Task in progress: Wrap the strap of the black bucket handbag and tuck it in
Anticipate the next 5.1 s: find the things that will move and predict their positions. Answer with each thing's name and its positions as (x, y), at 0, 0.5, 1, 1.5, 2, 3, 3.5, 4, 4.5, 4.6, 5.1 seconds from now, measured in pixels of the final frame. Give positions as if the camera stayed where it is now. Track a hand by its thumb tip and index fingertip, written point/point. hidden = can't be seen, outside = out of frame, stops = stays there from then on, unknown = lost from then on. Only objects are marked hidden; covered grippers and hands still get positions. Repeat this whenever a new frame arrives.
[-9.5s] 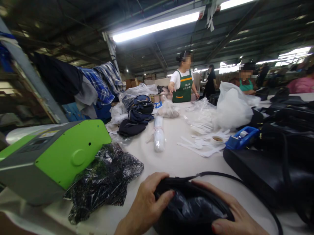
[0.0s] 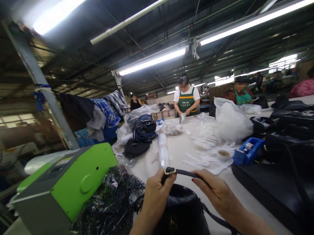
black bucket handbag with strap: (181, 212) (156, 223) (151, 230) (151, 220) (157, 222) (164, 201) (184, 194) (187, 199) (166, 215) (169, 213) (170, 209)
left hand: (174, 173)/(172, 180) (135, 160)/(135, 161) (135, 168)/(134, 166) (140, 184)/(143, 177) (143, 187)/(145, 187) (145, 185)/(147, 186) unknown
right hand: (194, 179)/(190, 178) (137, 174)/(134, 172) (111, 173)/(120, 170) (115, 161)/(120, 172) (120, 157)/(125, 170) (127, 171)/(132, 169) (152, 191)/(150, 197) (157, 196)/(151, 196) (181, 202)/(178, 205) (190, 199)/(186, 203) (185, 159)/(184, 161)

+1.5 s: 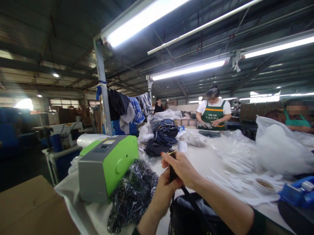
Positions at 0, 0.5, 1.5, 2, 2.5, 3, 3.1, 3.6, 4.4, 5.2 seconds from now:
black bucket handbag with strap: (196, 217) (202, 223) (204, 207) (218, 210) (226, 216) (204, 221) (207, 221) (210, 217) (209, 218) (209, 212)
left hand: (182, 181)/(183, 175) (184, 185)/(183, 185) (183, 184)/(182, 186) unknown
right hand: (162, 153)/(163, 164) (165, 151)/(166, 164) (171, 165)/(171, 165) (181, 193)/(180, 198) (189, 200)/(183, 198) (221, 216)/(218, 217) (232, 217)/(227, 218) (227, 172)/(225, 175) (199, 159)/(193, 158) (186, 157)/(180, 154)

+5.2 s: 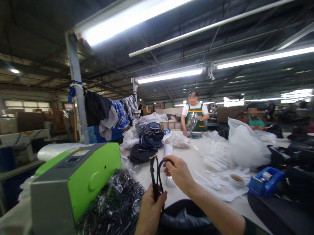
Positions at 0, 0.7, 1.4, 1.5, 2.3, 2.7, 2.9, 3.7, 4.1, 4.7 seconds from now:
black bucket handbag with strap: (189, 221) (193, 227) outside outside outside (182, 220) (195, 219) (197, 233) outside outside
left hand: (167, 190)/(163, 191) (166, 189)/(165, 186) (167, 182)/(166, 188) (166, 182)/(163, 190) (163, 182)/(163, 184) (161, 183)/(159, 188) (159, 182)/(157, 186) (151, 182)/(147, 184) (149, 183)/(146, 186) (142, 185)/(142, 187)
right hand: (167, 163)/(161, 160) (164, 159)/(160, 157) (153, 162)/(148, 157) (154, 167)/(148, 158) (172, 192)/(166, 193) (183, 197)/(181, 201) (197, 193)/(195, 196) (233, 169)/(229, 168) (233, 167)/(234, 165) (245, 178)/(234, 166)

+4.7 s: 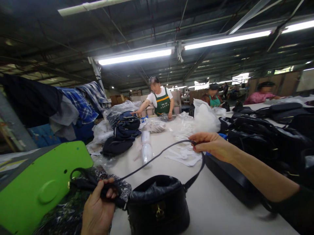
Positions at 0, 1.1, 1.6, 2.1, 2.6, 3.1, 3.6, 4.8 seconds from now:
black bucket handbag with strap: (158, 206) (158, 196) (158, 204) (152, 211) (146, 210) (138, 221) (137, 222) (157, 187)
left hand: (105, 181)/(106, 183) (102, 182)/(104, 186) (101, 185)/(104, 186) (105, 183)/(112, 182) (102, 183)/(114, 178) (102, 182)/(116, 176) (112, 178)/(125, 175) (110, 178)/(116, 180)
right hand: (195, 148)/(189, 140) (189, 139)/(182, 136) (184, 165)/(171, 161) (147, 179)/(150, 187) (145, 161)/(140, 154) (148, 185)/(129, 183) (143, 182)/(126, 180) (163, 172)/(155, 164)

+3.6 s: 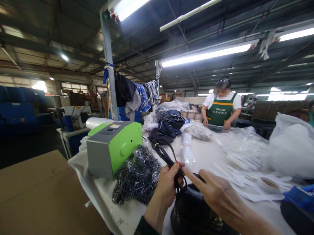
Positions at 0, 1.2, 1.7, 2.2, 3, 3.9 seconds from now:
black bucket handbag with strap: (197, 213) (212, 195) (203, 191) (226, 199) (208, 198) (215, 200)
left hand: (179, 163)/(182, 165) (170, 161)/(170, 165) unknown
right hand: (205, 181)/(186, 170) (222, 184)/(211, 171) (214, 186)/(205, 177) (191, 180)/(183, 174) (185, 173)/(180, 171) (188, 170)/(184, 168)

